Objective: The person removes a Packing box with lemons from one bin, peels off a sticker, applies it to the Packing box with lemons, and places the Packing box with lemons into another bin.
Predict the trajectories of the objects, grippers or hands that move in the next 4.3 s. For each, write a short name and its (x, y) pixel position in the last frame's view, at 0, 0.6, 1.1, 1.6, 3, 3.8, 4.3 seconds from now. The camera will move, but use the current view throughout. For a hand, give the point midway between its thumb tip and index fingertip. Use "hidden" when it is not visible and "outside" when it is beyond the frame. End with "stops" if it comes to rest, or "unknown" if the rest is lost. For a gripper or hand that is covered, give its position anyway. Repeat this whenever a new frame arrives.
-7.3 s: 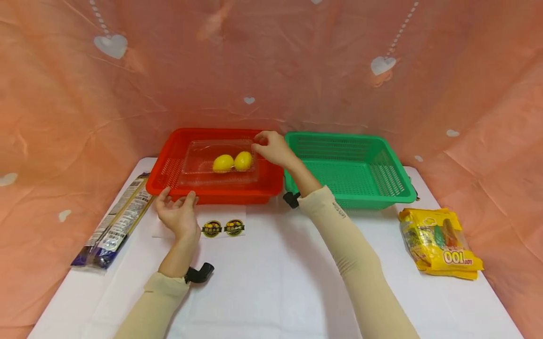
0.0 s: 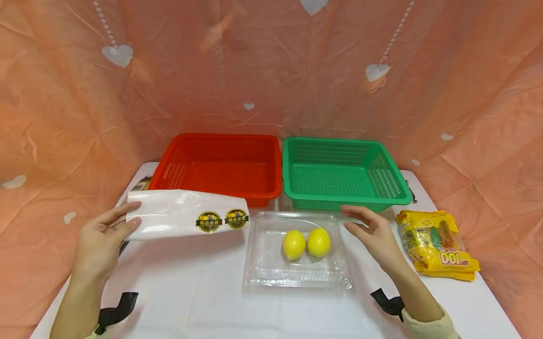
white sticker backing sheet: (187, 214) (247, 205) (256, 198) (242, 206) (255, 207) (253, 208) (214, 205)
round black and yellow sticker: (209, 221) (269, 213) (273, 211) (265, 222) (282, 218) (292, 226) (297, 218)
left hand: (140, 210) (189, 207) (235, 217) (250, 223) (268, 225) (261, 228) (216, 222)
right hand: (340, 217) (280, 235) (279, 236) (277, 238) (279, 229) (291, 223) (303, 218)

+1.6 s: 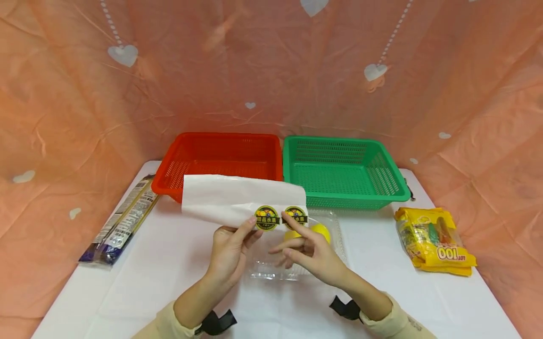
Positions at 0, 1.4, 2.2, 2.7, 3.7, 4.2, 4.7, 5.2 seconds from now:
white sticker backing sheet: (244, 201) (257, 201) (255, 202) (218, 199) (208, 220) stops
round black and yellow sticker: (266, 218) (283, 213) (292, 221) (298, 213) (315, 215) stops
left hand: (252, 218) (269, 219) (262, 223) (219, 217) (207, 228) (212, 226) (209, 224) (263, 217)
right hand: (278, 233) (280, 224) (292, 218) (303, 213) (320, 217) stops

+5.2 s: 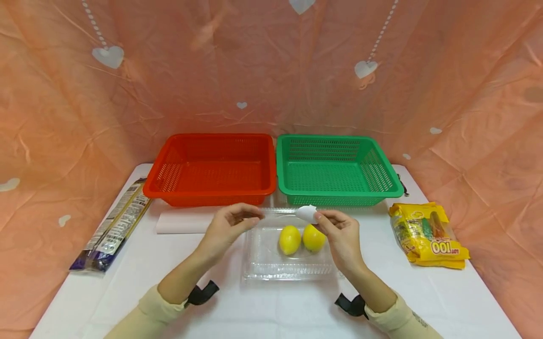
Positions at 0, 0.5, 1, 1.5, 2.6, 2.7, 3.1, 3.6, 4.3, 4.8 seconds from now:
round black and yellow sticker: (307, 214) (302, 215) (297, 226) (296, 228) (294, 235) stops
left hand: (257, 218) (295, 220) (289, 224) (287, 226) (286, 235) (286, 235) (287, 234) (287, 231) (288, 219) (286, 218)
right hand: (313, 216) (301, 221) (297, 226) (300, 229) (296, 234) (296, 235) (296, 238) (291, 231) (291, 220) (292, 218)

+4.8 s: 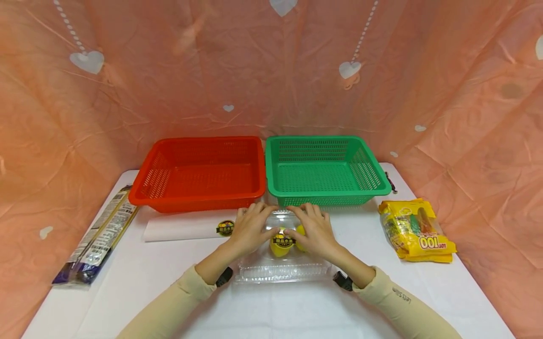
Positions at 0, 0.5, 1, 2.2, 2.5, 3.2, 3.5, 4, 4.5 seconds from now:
left hand: (277, 219) (279, 220) (276, 219) (258, 220) (242, 226) (242, 236) stops
right hand: (283, 220) (283, 219) (284, 221) (328, 197) (396, 172) (377, 189) stops

